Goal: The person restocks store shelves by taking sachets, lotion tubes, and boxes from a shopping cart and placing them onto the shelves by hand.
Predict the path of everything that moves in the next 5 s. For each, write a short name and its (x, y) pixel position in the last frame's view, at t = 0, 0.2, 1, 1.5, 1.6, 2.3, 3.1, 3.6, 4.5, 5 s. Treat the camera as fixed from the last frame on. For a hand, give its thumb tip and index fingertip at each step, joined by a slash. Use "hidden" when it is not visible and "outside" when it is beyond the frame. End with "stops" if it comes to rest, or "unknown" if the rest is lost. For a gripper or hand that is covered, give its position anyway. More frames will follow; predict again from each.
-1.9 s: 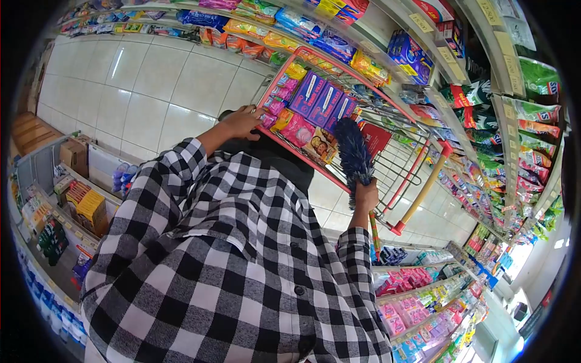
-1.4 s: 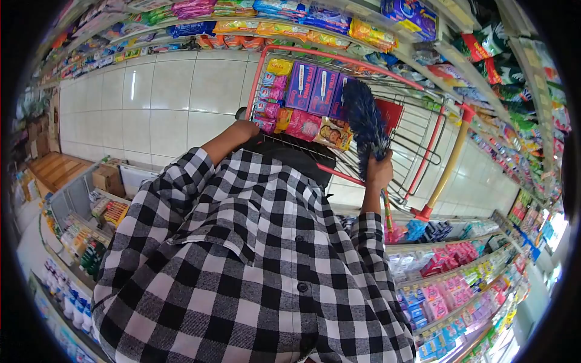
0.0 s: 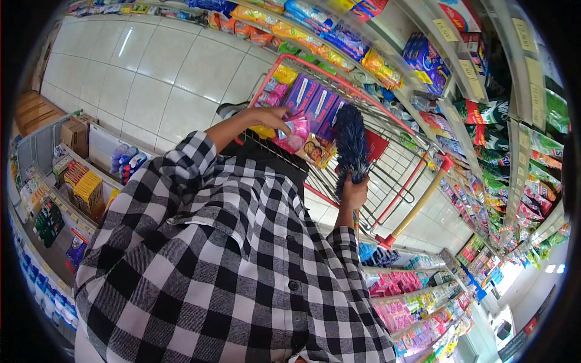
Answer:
blue feather duster: (351, 147) (353, 147) (356, 142) (359, 145) (362, 150) (381, 150) (376, 134) (330, 138) (326, 130) (369, 131)
pink lotion sachet bunch: (295, 130) (304, 122) (302, 123) (299, 117) (291, 112) (295, 114) (282, 105) (277, 113) (289, 110) (296, 95)
left hand: (286, 134)/(289, 112) (295, 133)/(300, 110) (308, 92)/(326, 104) (299, 79)/(320, 97) (289, 72)/(314, 95) (289, 76)/(313, 99) (280, 81)/(293, 97) (283, 78)/(298, 94) (299, 80)/(312, 90) (292, 75)/(304, 81)
right hand: (350, 171)/(367, 174) (352, 172)/(367, 175) (352, 169)/(368, 171) (352, 172)/(365, 175) (351, 177)/(363, 183) (359, 183)/(370, 190) (354, 183)/(357, 181) (346, 192)/(351, 190) (339, 188)/(343, 188) (354, 182)/(360, 183)

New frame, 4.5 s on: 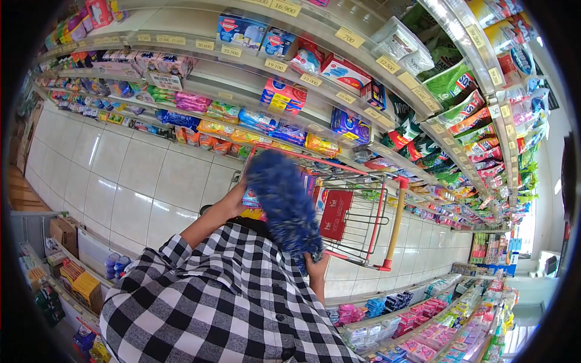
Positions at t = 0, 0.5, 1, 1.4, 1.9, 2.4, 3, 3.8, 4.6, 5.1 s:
blue feather duster: (286, 207) (320, 196) (303, 200) (309, 200) (317, 203) (319, 204) (324, 200) (325, 200) (321, 204) (320, 203)
pink lotion sachet bunch: (251, 197) (253, 185) (250, 189) (258, 191) (257, 190) (265, 189) (278, 46) outside outside outside
left hand: (251, 173)/(264, 178) (245, 170)/(256, 172) (241, 174)/(256, 180) (246, 178)/(261, 180) (249, 177)/(266, 179) (257, 179)/(267, 177) (271, 46)/(265, 20) outside outside outside
right hand: (311, 249)/(316, 249) (323, 240)/(329, 240) (310, 242)/(314, 242) (316, 242)/(318, 243) (317, 245)/(318, 246) (317, 236)/(325, 240) (317, 238)/(332, 242) (317, 240)/(330, 243) (319, 237)/(330, 242) (320, 236)/(331, 241)

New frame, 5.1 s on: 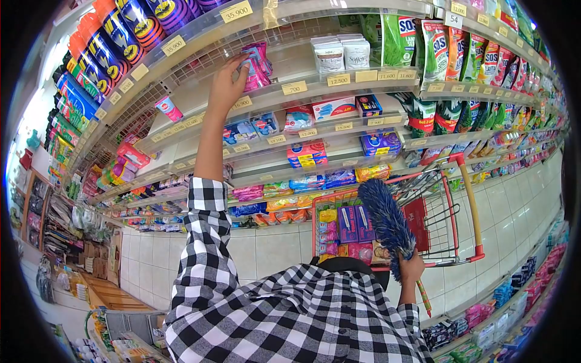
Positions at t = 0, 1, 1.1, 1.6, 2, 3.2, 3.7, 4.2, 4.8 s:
blue feather duster: (389, 222) (387, 222) (388, 222) (392, 218) (409, 213) (415, 210) (425, 208) (363, 225) (366, 232)
pink lotion sachet bunch: hidden hidden hidden hidden hidden (339, 244) (324, 213) (321, 218) (330, 227)
left hand: (252, 66)/(250, 57) (256, 76)/(258, 57) (255, 78)/(255, 57) (251, 84)/(248, 82) (330, 215)/(339, 207) (343, 238)/(342, 234) (312, 195)/(330, 200) (307, 202)/(323, 203) (318, 203)/(335, 207)
right hand: (400, 252)/(414, 252) (400, 252)/(414, 251) (400, 253)/(413, 251) (405, 245)/(415, 245) (415, 246)/(424, 245) (416, 251)/(423, 249) (422, 245)/(427, 243) (383, 265)/(386, 252) (389, 264)/(392, 259)

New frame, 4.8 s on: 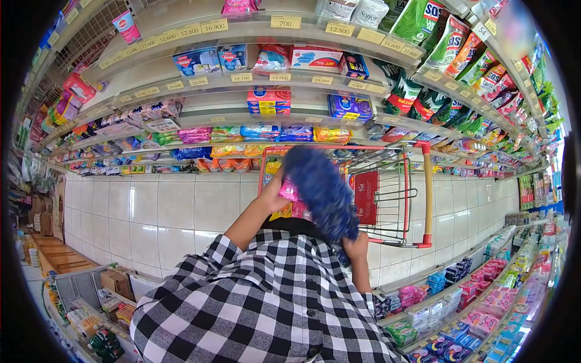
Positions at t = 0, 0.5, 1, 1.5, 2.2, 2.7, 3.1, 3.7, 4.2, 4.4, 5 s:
blue feather duster: (322, 198) (346, 188) (348, 186) (333, 191) (322, 200) (319, 201) (326, 203) (362, 189) stops
pink lotion sachet bunch: (290, 189) (300, 186) (303, 186) (295, 181) hidden hidden hidden (238, 98) outside outside outside
left hand: (280, 159)/(298, 167) (295, 164)/(306, 171) (298, 167)/(309, 170) (290, 162)/(305, 166) (288, 162)/(301, 162) (286, 160)/(301, 162) (290, 162)/(303, 171) (246, 109)/(225, 79) outside outside (208, 4)/outside
right hand: (343, 235)/(346, 230) (346, 231)/(348, 228) (349, 228)/(349, 224) (348, 234)/(347, 232) (348, 236)/(350, 232) (344, 238)/(345, 234) (350, 238)/(352, 235) (363, 221)/(364, 220) stops

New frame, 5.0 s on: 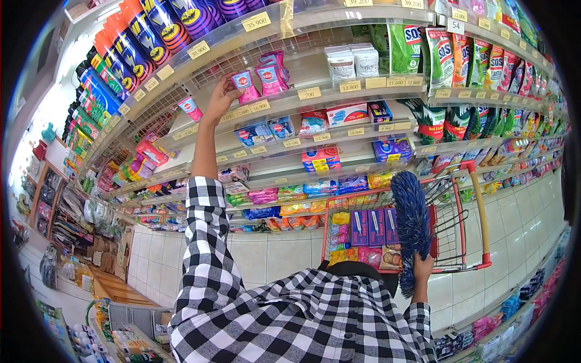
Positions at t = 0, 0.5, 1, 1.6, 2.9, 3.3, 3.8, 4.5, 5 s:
blue feather duster: (411, 223) (412, 223) (412, 223) (412, 223) (412, 222) (410, 222) (405, 227) (406, 219) (379, 212)
pink lotion sachet bunch: hidden hidden hidden hidden hidden (350, 230) (339, 232) (344, 222) (321, 227)
left hand: (245, 90)/(238, 73) (247, 88)/(240, 80) (249, 94)/(245, 82) (250, 95)/(247, 82) (281, 153)/(283, 160) (348, 245)/(353, 237) (342, 247)/(338, 233) (335, 209)/(353, 218) (308, 217)/(325, 219)
right hand: (416, 252)/(419, 250) (417, 252)/(419, 250) (418, 251)/(420, 250) (416, 251)/(419, 249) (417, 249)/(420, 250) (414, 250)/(417, 254) (411, 249)/(414, 253) (410, 247)/(414, 250) (385, 242)/(390, 237)

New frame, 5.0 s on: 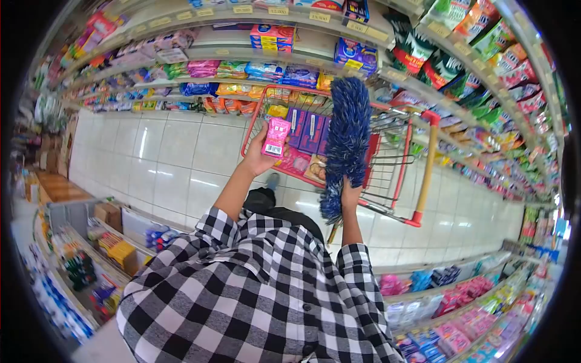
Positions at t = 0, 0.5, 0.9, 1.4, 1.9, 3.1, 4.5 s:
blue feather duster: (347, 141) (351, 180) (352, 168) (356, 181) (350, 184) (345, 177) (345, 135)
pink lotion sachet bunch: (276, 138) (274, 162) (279, 166) (273, 158) (282, 170) (275, 174) (196, 47)
left hand: (264, 121)/(285, 129) (259, 148)/(281, 155) (267, 149)/(291, 149) (266, 146)/(277, 140) (277, 154)/(292, 160) (267, 163)/(283, 163) (188, 50)/(196, 47)
right hand: (343, 178)/(349, 173) (348, 222)/(351, 220) (347, 214)/(351, 212) (349, 224)/(354, 222) (347, 229)/(348, 229) (348, 224)/(346, 221) (334, 158)/(343, 163)

